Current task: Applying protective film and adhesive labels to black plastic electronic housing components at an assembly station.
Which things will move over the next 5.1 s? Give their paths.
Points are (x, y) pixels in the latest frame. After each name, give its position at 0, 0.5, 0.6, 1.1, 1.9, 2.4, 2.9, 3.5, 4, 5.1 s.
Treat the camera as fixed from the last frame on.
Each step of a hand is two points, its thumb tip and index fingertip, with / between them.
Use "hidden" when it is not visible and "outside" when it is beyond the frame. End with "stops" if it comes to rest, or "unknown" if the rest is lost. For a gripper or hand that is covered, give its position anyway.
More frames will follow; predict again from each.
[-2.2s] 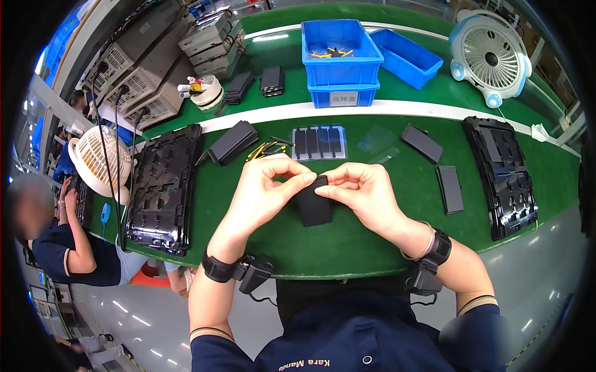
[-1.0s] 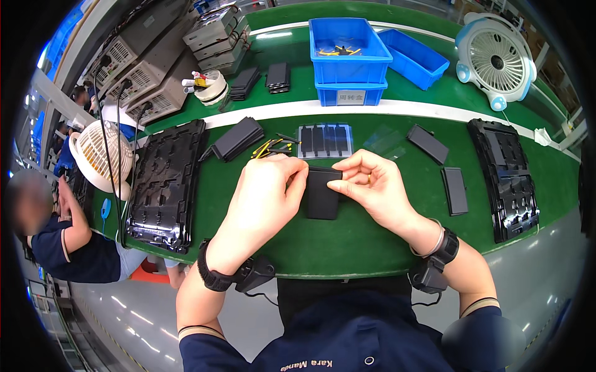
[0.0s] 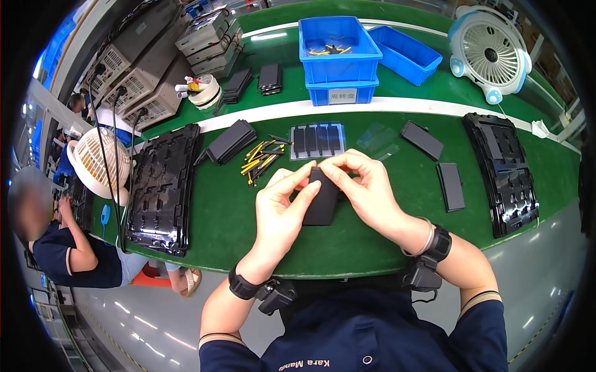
black flat rectangular battery: (321, 196) (317, 192) (316, 192) (317, 189) (317, 192) (307, 204) (249, 221) stops
clear film sheet with black adhesive labels: (318, 140) (318, 140) (318, 140) (318, 140) (318, 140) (318, 140) (318, 140) (318, 141) (334, 208) (333, 221)
translucent blue backing film: hidden hidden hidden hidden hidden hidden hidden (318, 141) (333, 198) (370, 140)
left hand: (317, 187)/(314, 160) (311, 186)/(306, 157) (307, 184)/(296, 153) (310, 193)/(305, 163) (309, 198)/(302, 161) (298, 208)/(286, 171) (243, 225)/(226, 198) (257, 187)/(262, 177) (321, 195)/(308, 161) (253, 222)/(221, 192)
right hand: (325, 174)/(321, 167) (326, 184)/(323, 166) (327, 183)/(325, 166) (328, 180)/(328, 164) (327, 183)/(334, 165) (314, 196)/(313, 176) (340, 161)/(334, 147) (350, 145)/(344, 137) (337, 190)/(329, 174) (386, 139)/(375, 127)

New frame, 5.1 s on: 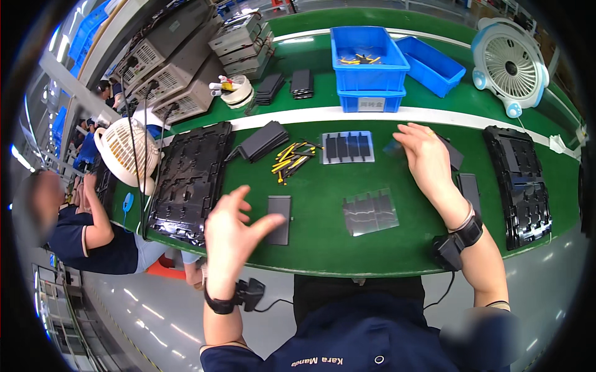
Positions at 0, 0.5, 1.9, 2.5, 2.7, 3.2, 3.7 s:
black flat rectangular battery: (277, 219) (283, 219) (311, 205) (307, 205) (309, 203) (305, 203) (307, 210)
left hand: (278, 221)/(249, 190) (282, 226)/(276, 214) (300, 197)/(297, 185) (306, 186)/(302, 184) (306, 182)/(303, 183) (278, 181)/(299, 172) (285, 210)/(315, 196)
right hand: (409, 148)/(398, 136) (403, 162)/(394, 141) (318, 194)/(315, 186) (317, 192)/(318, 181) (319, 191)/(318, 180) (321, 188)/(323, 178) (320, 196)/(313, 178)

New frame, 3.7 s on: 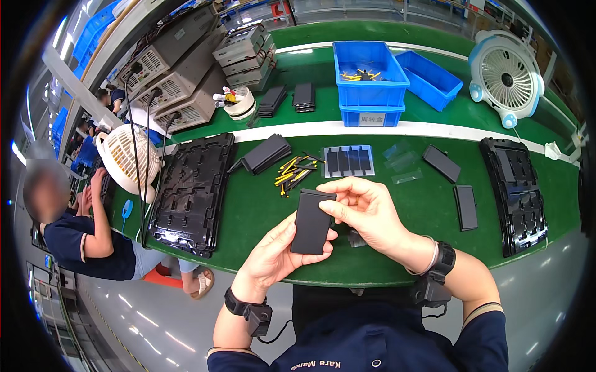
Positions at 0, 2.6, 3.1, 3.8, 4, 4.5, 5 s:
black flat rectangular battery: (312, 221) hidden (326, 237) (323, 209) (337, 207) (333, 207) (322, 215)
clear film sheet with black adhesive labels: (359, 234) (370, 221) (370, 222) (343, 187) (353, 150) (306, 164) (298, 164)
right hand: (324, 208)/(317, 191) (383, 262)/(363, 239) (380, 261)/(360, 238) (364, 242)/(357, 230) (352, 201)/(347, 192) (337, 194)/(337, 176) (339, 199)/(336, 183)

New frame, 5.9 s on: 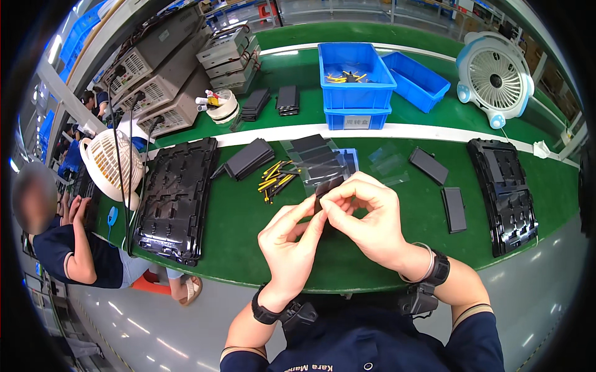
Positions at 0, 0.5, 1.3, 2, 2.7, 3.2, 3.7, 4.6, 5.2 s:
black flat rectangular battery: (328, 216) (323, 228) (292, 216) (305, 221) (319, 232) (305, 220) (302, 217) (288, 209) (320, 205)
clear film sheet with black adhesive labels: (317, 162) (345, 181) (362, 232) stops
left hand: (322, 215)/(315, 193) (317, 227)/(319, 204) (285, 205)/(281, 188) (299, 211)/(296, 193) (318, 214)/(316, 198) (303, 205)/(301, 190) (293, 196)/(296, 184) (279, 199)/(257, 172) (313, 216)/(261, 166)
right hand: (326, 209)/(326, 202) (350, 196)/(342, 168) (328, 214)/(327, 191) (343, 209)/(337, 198) (319, 197)/(333, 211) (328, 203)/(316, 199) (328, 211)/(322, 190) (342, 206)/(331, 184) (329, 192)/(313, 184)

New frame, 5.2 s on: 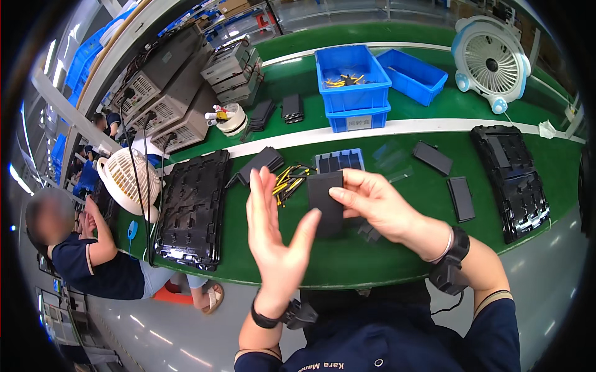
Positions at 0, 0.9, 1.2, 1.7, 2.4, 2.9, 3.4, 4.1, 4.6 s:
black flat rectangular battery: (326, 203) (337, 199) (337, 196) (331, 195) (334, 169) (524, 139) (514, 148) stops
black flat rectangular battery: (433, 157) (433, 157) (433, 157) (433, 157) (433, 157) (433, 157) (433, 157) (431, 152) (304, 213)
left hand: (320, 213)/(268, 171) (329, 189)/(324, 171) (327, 189)/(322, 170) (316, 177)/(315, 172) (327, 181)/(318, 167) (322, 194)/(322, 180) (318, 196)/(318, 187) (353, 232)/(354, 206) (318, 205)/(308, 186)
right hand: (333, 190)/(318, 184) (334, 175)/(331, 171) (335, 178)/(331, 169) (338, 181)/(334, 170) (340, 185)/(340, 181) (529, 142)/(527, 142) (518, 159)/(517, 149) (436, 167)/(449, 156) (331, 203)/(332, 182)

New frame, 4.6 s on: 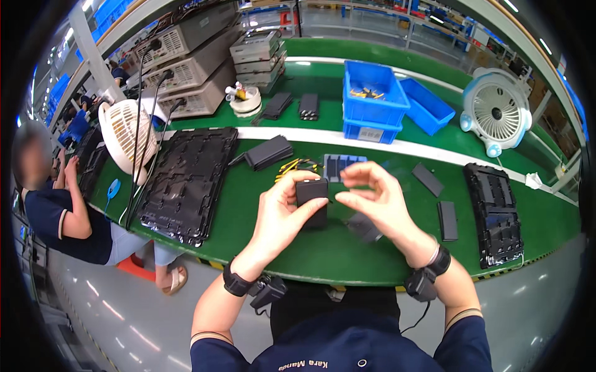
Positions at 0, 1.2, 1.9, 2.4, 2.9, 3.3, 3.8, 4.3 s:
black flat rectangular battery: (312, 203) (299, 207) (306, 216) (313, 227) (313, 226) (286, 230) (290, 234) (290, 234)
thin yellow and black adhesive strips: hidden hidden hidden hidden hidden hidden (305, 161) (307, 177)
left hand: (325, 199)/(318, 179) (286, 190)/(288, 187) (305, 211)/(305, 185) (312, 224)/(315, 196) (306, 218)/(303, 191) (285, 223)/(266, 191) (281, 223)/(273, 196) (306, 194)/(307, 175)
right hand: (338, 199)/(341, 180) (312, 201)/(311, 191) (327, 202)/(321, 199) (331, 212)/(325, 207) (328, 196)/(318, 192) (369, 186)/(366, 181) (317, 163)/(310, 156) (312, 174)/(308, 165)

